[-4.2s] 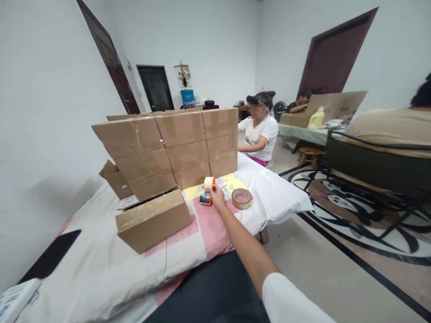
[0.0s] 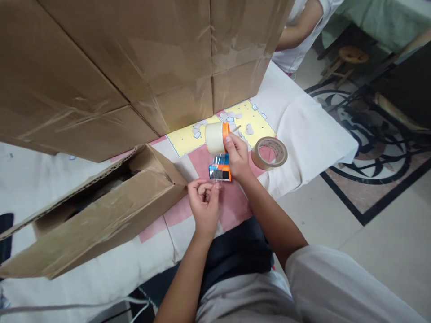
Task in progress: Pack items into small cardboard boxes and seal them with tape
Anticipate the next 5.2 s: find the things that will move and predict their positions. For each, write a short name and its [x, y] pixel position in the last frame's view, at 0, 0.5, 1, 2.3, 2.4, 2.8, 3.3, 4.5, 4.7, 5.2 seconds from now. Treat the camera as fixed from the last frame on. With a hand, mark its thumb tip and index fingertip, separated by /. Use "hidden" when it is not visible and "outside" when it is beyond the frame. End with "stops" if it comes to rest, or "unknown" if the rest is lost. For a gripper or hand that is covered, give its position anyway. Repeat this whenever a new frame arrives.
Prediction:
right hand: [227, 136]/[226, 151] [225, 134]/[222, 148] [227, 135]/[223, 149] [219, 140]/[218, 142] [220, 140]/[219, 141] [232, 135]/[225, 143] [231, 133]/[224, 142] [231, 134]/[226, 147] [231, 135]/[227, 149] [227, 138]/[224, 150]

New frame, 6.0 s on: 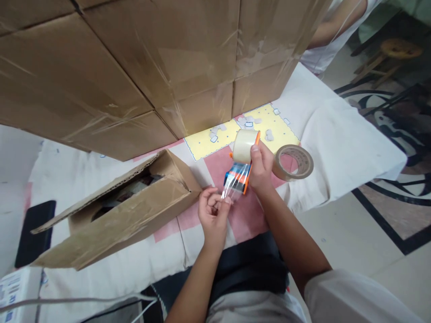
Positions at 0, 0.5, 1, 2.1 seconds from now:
orange and blue tape dispenser: [242, 161] [242, 162] [239, 165] [236, 167]

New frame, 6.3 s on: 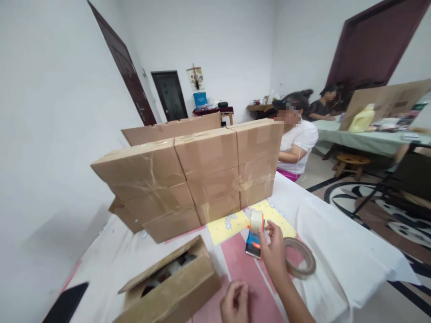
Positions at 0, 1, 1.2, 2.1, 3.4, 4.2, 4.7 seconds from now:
long taped cardboard box: [172, 287] [175, 280] stops
right hand: [261, 229]/[264, 225] [223, 267]/[223, 275] [197, 265]/[201, 271] [187, 252]/[195, 259] [214, 214]/[215, 212] [230, 225]/[231, 220] [228, 223]/[226, 224]

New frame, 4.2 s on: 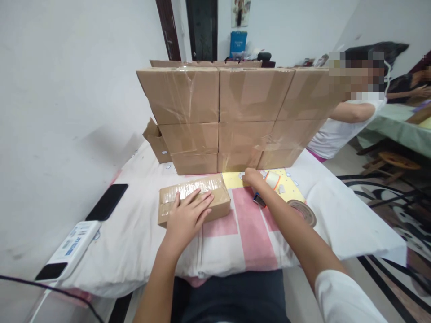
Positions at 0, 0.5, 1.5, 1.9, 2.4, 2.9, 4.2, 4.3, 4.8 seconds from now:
long taped cardboard box: [194, 200] [195, 200] [201, 201] [202, 200] [202, 202] [200, 202] [204, 204] [205, 204] [199, 204]
left hand: [208, 209]/[214, 197] [207, 209]/[213, 197] [191, 213]/[197, 208] [191, 213]/[198, 208] [209, 228]/[200, 211] [219, 225]/[211, 214] [217, 225]/[213, 216] stops
right hand: [244, 179]/[246, 176] [244, 176]/[241, 177] [224, 214]/[222, 212] [221, 213]/[220, 201] [220, 219]/[220, 201] [218, 222]/[218, 196] [221, 217]/[221, 206] [222, 217]/[220, 206] [218, 221]/[216, 208]

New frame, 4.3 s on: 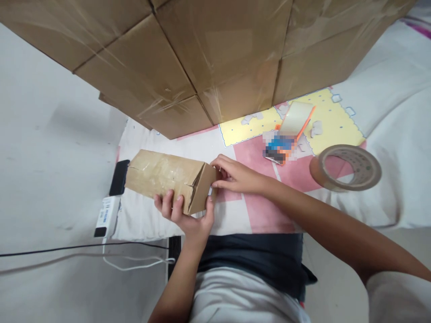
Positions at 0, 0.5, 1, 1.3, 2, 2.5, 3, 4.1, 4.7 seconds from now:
long taped cardboard box: [172, 181] [168, 181] [167, 179] [169, 179] [169, 177] hidden outside outside outside
right hand: [213, 187]/[210, 173] [209, 191]/[207, 175] [208, 190]/[214, 178] [208, 189]/[213, 178] [212, 190]/[203, 162] [287, 220]/[308, 137] outside outside [137, 132]/[137, 128]

